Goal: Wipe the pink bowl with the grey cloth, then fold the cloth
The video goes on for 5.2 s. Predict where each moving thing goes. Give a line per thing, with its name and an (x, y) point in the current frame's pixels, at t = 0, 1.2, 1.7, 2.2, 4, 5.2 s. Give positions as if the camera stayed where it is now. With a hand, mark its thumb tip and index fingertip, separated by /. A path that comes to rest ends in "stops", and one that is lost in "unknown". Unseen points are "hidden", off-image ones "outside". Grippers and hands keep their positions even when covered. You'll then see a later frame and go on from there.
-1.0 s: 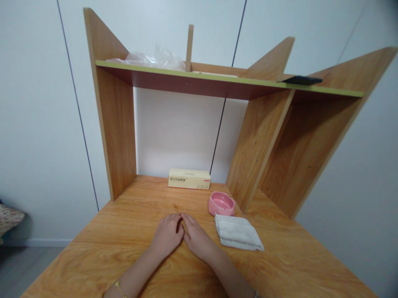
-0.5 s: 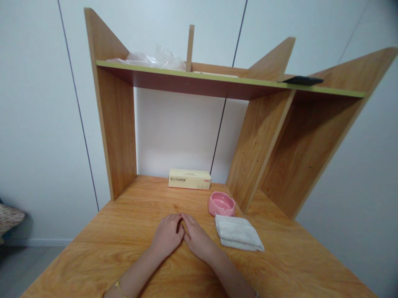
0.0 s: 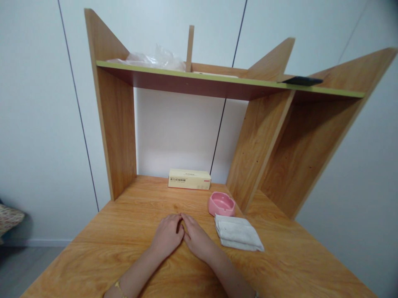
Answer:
pink bowl: (221, 204) (221, 204) (219, 203) (158, 197) stops
grey cloth: (238, 233) (238, 233) (238, 233) (238, 233) (144, 224) (146, 224)
left hand: (180, 227)/(184, 219) (182, 229)/(185, 219) (191, 244)/(201, 246) unknown
right hand: (184, 231)/(178, 215) (226, 194)/(230, 191) (230, 203)/(227, 205) (170, 193)/(170, 194) (159, 211)/(160, 208) (195, 221)/(193, 212)

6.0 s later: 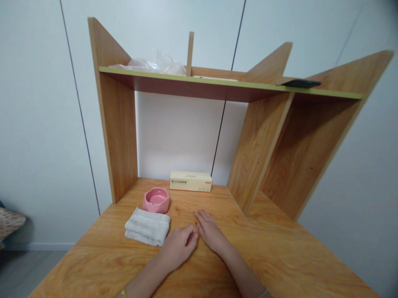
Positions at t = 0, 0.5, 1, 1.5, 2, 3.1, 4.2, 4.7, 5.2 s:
left hand: (195, 236)/(195, 243) (196, 245)/(197, 248) stops

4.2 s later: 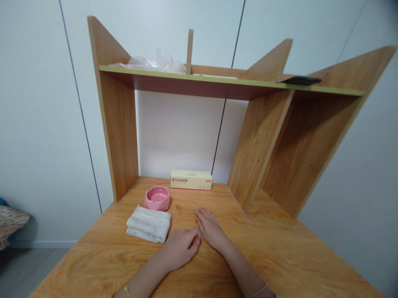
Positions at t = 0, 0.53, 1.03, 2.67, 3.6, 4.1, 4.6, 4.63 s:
grey cloth: (149, 224) (149, 224) (149, 224) (156, 224) (202, 209) (209, 202) (216, 204) (219, 203)
left hand: (198, 241)/(198, 245) (198, 242)/(198, 245) (198, 242)/(199, 246) (188, 223)/(191, 231) (149, 196)/(145, 193) (157, 197)/(152, 197) unknown
right hand: (198, 221)/(195, 213) (198, 220)/(195, 213) (198, 221)/(195, 212) (177, 228)/(175, 226) (209, 209)/(211, 203) (220, 199)/(219, 197) (230, 198)/(229, 199) (233, 198)/(232, 199)

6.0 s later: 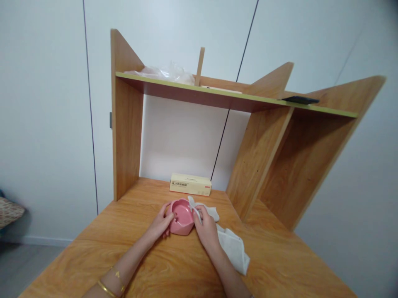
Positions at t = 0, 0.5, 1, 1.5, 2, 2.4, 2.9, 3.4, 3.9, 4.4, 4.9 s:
pink bowl: (181, 217) (184, 219) (188, 222) (185, 221) (184, 220) (187, 222) (187, 223) (188, 226) (189, 220) (191, 213) (189, 212)
left hand: (174, 213)/(172, 204) (180, 219)/(180, 201) (185, 228)/(188, 204) (181, 222)/(183, 202) (182, 221)/(183, 202) (184, 226)/(187, 204) (185, 228)/(188, 205) (185, 234)/(191, 208) (188, 223)/(176, 197) (190, 234)/(185, 207) (194, 229)/(185, 213)
right hand: (194, 211)/(192, 211) (197, 215)/(199, 210) (196, 221)/(195, 213) (201, 213)/(202, 201) unknown

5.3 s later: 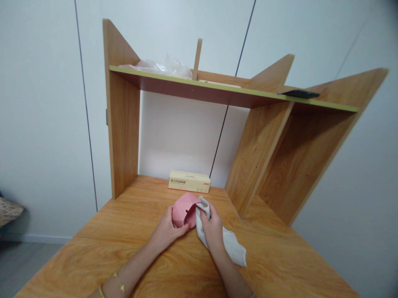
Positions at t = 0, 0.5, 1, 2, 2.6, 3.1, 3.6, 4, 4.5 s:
pink bowl: (186, 210) (183, 210) (185, 213) (189, 218) (188, 218) (189, 220) (190, 219) (191, 215) (192, 213)
left hand: (190, 225)/(180, 213) (189, 225)/(180, 211) (188, 226)/(182, 212) (191, 231)/(185, 211) (189, 229)/(181, 210) (193, 233)/(185, 211) (192, 229)/(185, 205) (190, 221)/(181, 201) (194, 232)/(186, 207)
right hand: (202, 210)/(202, 199) (198, 217)/(203, 195) (196, 214)/(205, 197) (206, 216)/(210, 197) (205, 214)/(205, 195) (205, 216)/(208, 197) stops

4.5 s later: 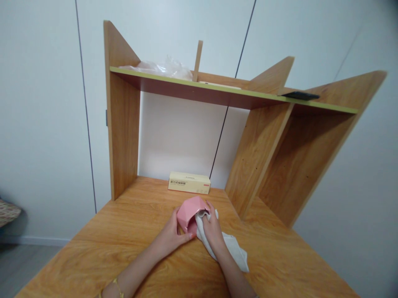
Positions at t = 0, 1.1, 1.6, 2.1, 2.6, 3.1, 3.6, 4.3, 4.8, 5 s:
pink bowl: (192, 214) (189, 216) (191, 218) (190, 219) (190, 220) (187, 222) (190, 214) (185, 220) stops
grey cloth: (227, 242) (229, 242) (229, 242) (229, 242) (230, 243) (227, 243) (218, 243) (206, 241) stops
left hand: (195, 234)/(186, 208) (193, 231)/(185, 219) (192, 235)/(187, 219) unknown

